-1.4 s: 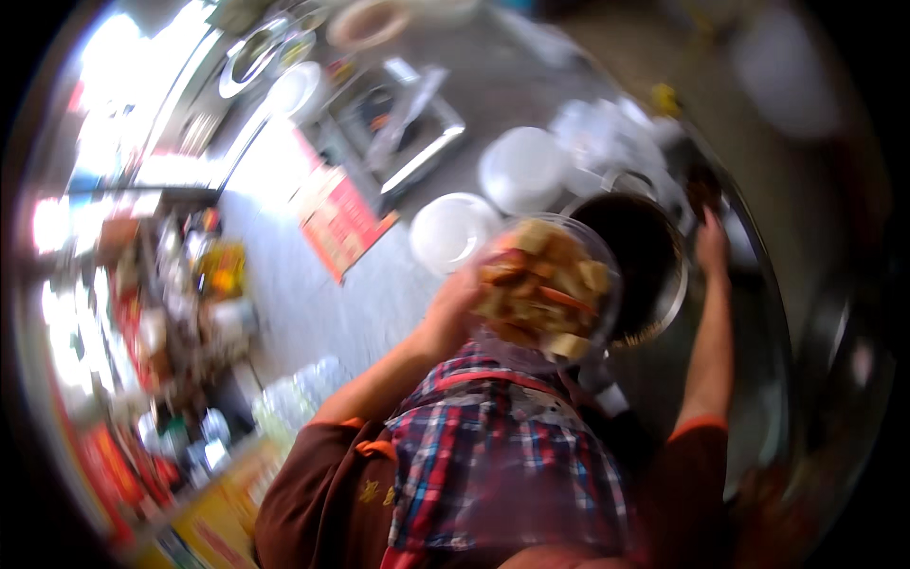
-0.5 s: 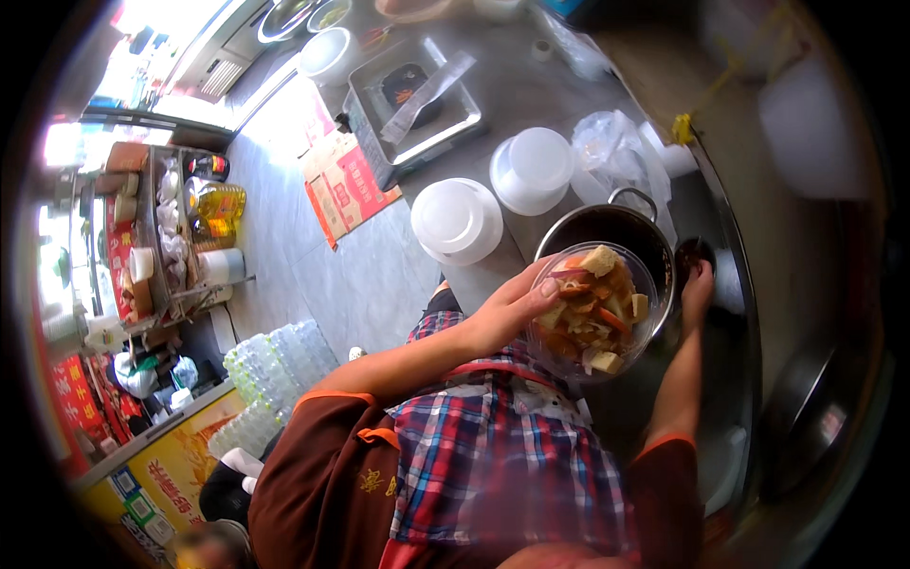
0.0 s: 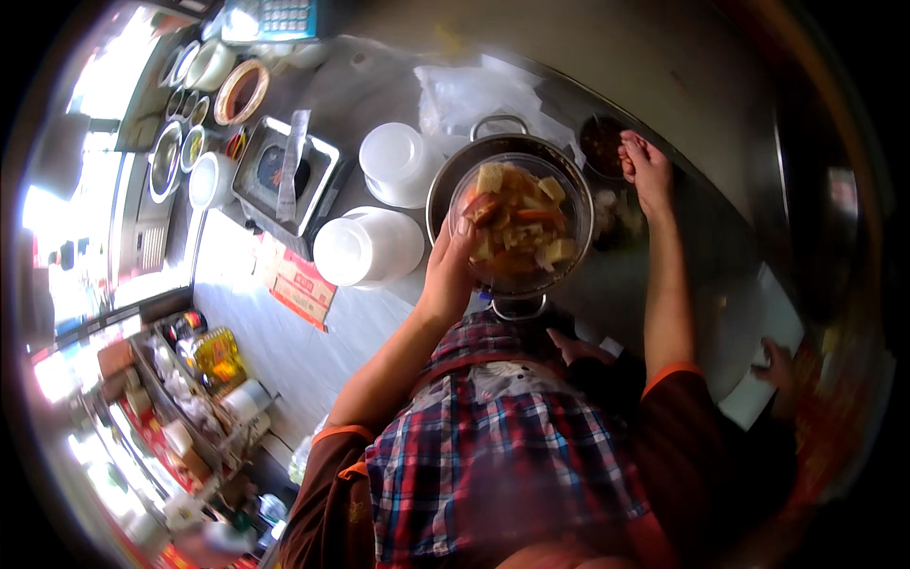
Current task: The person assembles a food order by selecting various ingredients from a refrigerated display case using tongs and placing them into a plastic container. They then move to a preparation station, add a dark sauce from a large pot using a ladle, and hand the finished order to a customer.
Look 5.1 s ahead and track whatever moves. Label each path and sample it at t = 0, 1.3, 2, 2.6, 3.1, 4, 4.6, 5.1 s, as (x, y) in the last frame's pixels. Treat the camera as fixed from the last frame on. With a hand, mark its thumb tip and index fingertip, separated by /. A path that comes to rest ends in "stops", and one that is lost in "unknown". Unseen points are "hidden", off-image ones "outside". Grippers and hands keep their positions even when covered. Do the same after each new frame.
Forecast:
clear plastic tub of tofu and mixed vegetables: (519, 222) (474, 216) (470, 264) (479, 280) (434, 297) (468, 265) (509, 217) (533, 212)
steel ladle with blue-tipped handle: hidden hidden (588, 195) (560, 201) (537, 214) (579, 220) (649, 231) (620, 243)
left hand: (464, 219)/(481, 192) (407, 220)/(445, 199) (398, 261)/(442, 237) (422, 274)/(458, 254) (370, 298)/(409, 269) (417, 277)/(437, 246) (463, 229)/(478, 207) (496, 224)/(505, 203)
right hand: (627, 139)/(619, 136) (622, 208)/(624, 202) (595, 180)/(603, 187) (556, 195)/(558, 197) (525, 209)/(529, 209) (614, 221)/(607, 220) (759, 301)/(741, 277) (684, 358)/(687, 323)

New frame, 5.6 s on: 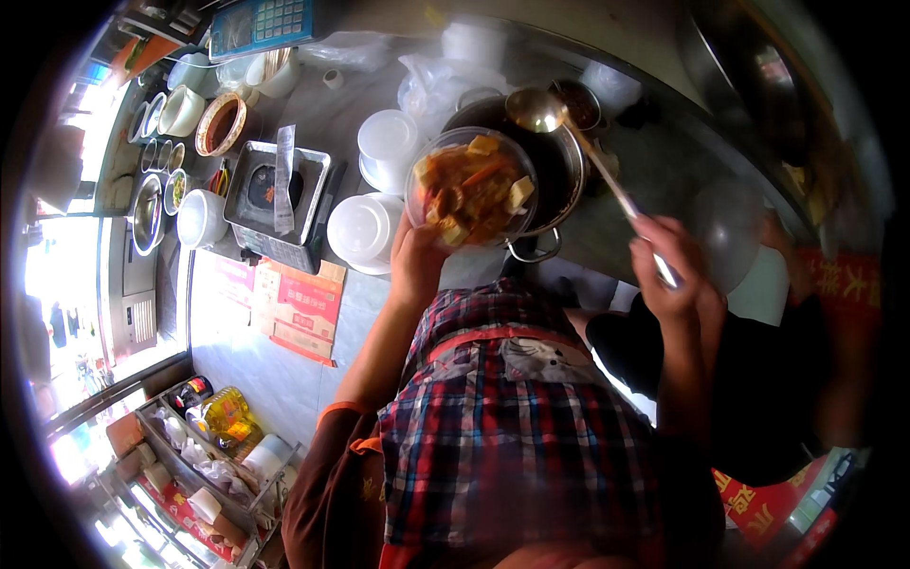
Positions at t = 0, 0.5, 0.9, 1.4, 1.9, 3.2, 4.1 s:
clear plastic tub of tofu and mixed vegetables: (472, 189) (450, 231) (448, 227) (447, 226) (459, 201) (479, 174) (345, 77)
steel ladle with blue-tipped handle: (590, 154) (556, 204) (551, 172) (556, 182) (620, 157) (611, 140) (539, 194)
left hand: (429, 227)/(435, 186) (410, 271)/(417, 228) (410, 269)/(415, 226) (411, 267)/(411, 225) (423, 239)/(423, 208) (439, 213)/(446, 170) (234, 114)/(321, 71)
right hand: (641, 238)/(641, 218) (546, 202)/(546, 196) (547, 168)/(548, 169) (570, 172)/(562, 176) (723, 169)/(702, 166) (680, 279)/(678, 251) (534, 193)/(537, 190)

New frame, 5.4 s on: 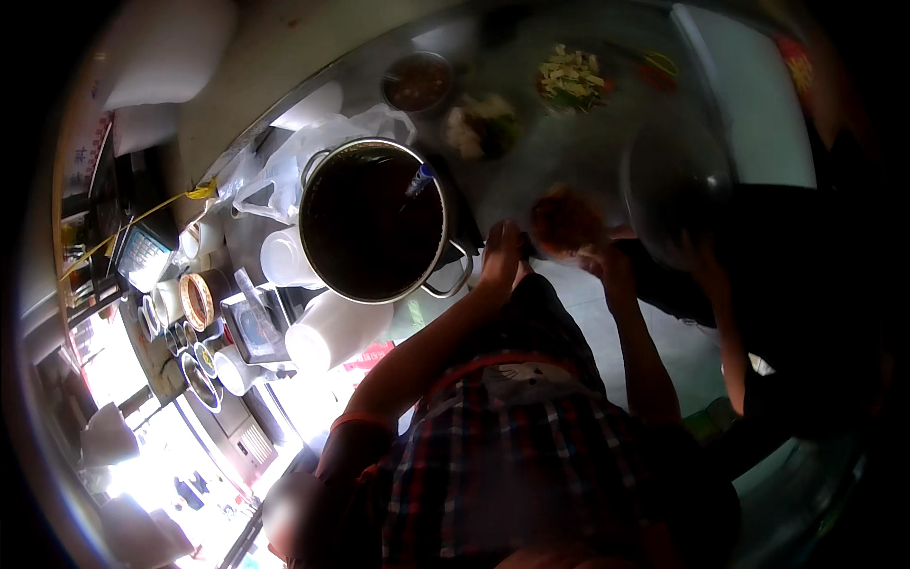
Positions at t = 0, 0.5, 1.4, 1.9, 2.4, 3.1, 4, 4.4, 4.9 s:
clear plastic tub of tofu and mixed vegetables: (566, 222) (614, 164) (547, 258) (453, 373) stops
steel ladle with blue-tipped handle: (412, 188) (412, 188) (412, 188) (432, 201) (376, 212) (437, 222) (338, 314) (324, 334) (455, 308)
clear plastic tub of white fungus and leafy greens: (483, 128) (480, 132) (419, 333) (290, 421) (284, 413) (288, 404) (297, 360) (289, 371) (304, 419)
left hand: (512, 224)/(515, 223) (504, 172)/(499, 173) (466, 313)/(468, 301) (345, 398)/(339, 363) (339, 397)/(333, 362) (333, 374)/(335, 353) (344, 321)/(349, 309) (341, 333)/(341, 316) (362, 375)/(358, 361)
right hand: (599, 252)/(593, 261) (631, 206)/(620, 206) (548, 302)/(533, 270) (431, 202)/(444, 179) (355, 227)/(371, 220) (447, 204)/(448, 205) (432, 371)/(418, 318) (479, 427)/(448, 426) (442, 308)/(432, 299)

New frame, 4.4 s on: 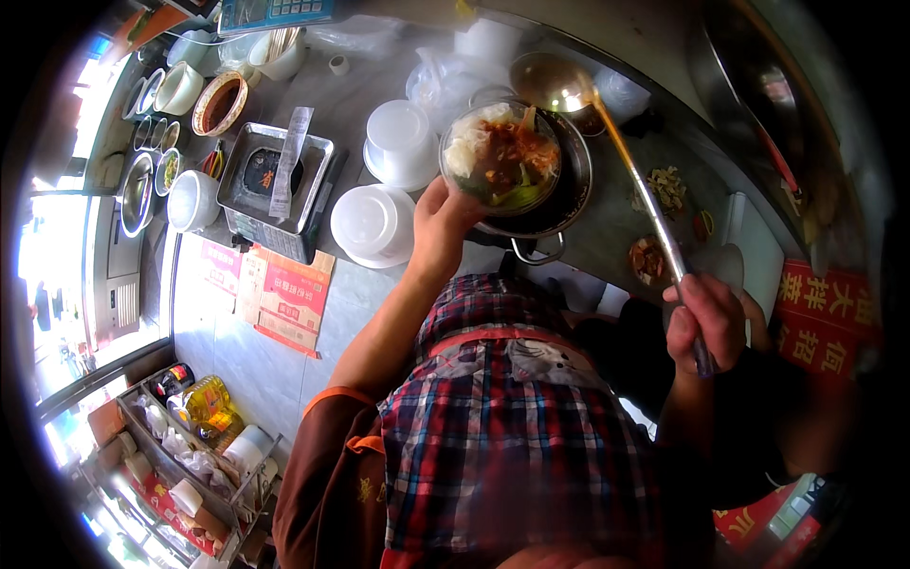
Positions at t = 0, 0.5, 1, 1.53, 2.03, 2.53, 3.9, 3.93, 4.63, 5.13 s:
steel ladle with blue-tipped handle: (626, 159) (577, 245) (601, 209) (581, 200) (644, 166) (609, 169) (621, 181) (625, 178) (543, 189) (524, 170)
clear plastic tub of white fungus and leafy greens: (499, 156) (473, 203) (475, 208) (466, 198) (467, 184) (502, 168) (492, 138) (492, 138) (413, 130) (561, 274)
left hand: (471, 191)/(478, 179) (445, 246)/(447, 231) (443, 247)/(450, 239) (434, 247)/(438, 239) (436, 216)/(444, 203) (478, 196)/(481, 195) (463, 180)/(471, 169) (460, 177)/(470, 165) (377, 182)/(386, 156) (534, 313)/(537, 287)
right hand: (681, 299)/(688, 277) (564, 240)/(563, 226) (583, 201)/(587, 202) (602, 190)/(593, 192) (752, 189)/(728, 185) (736, 214)/(710, 198) (687, 319)/(693, 294) (686, 320)/(692, 296) (529, 194)/(533, 170) outside

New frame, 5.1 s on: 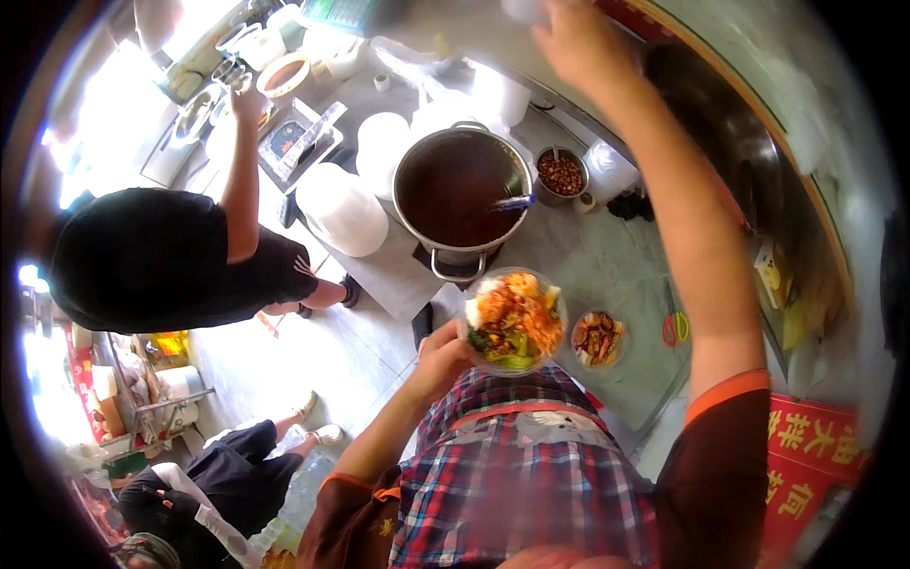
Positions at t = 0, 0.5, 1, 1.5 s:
clear plastic tub of white fungus and leafy greens: (512, 319) (537, 307) (547, 304) (554, 308)
left hand: (472, 347)/(485, 325) (513, 320)/(506, 320) (521, 314)/(526, 290) (527, 316)/(530, 293)
right hand: (554, 24)/(564, 21) outside outside outside

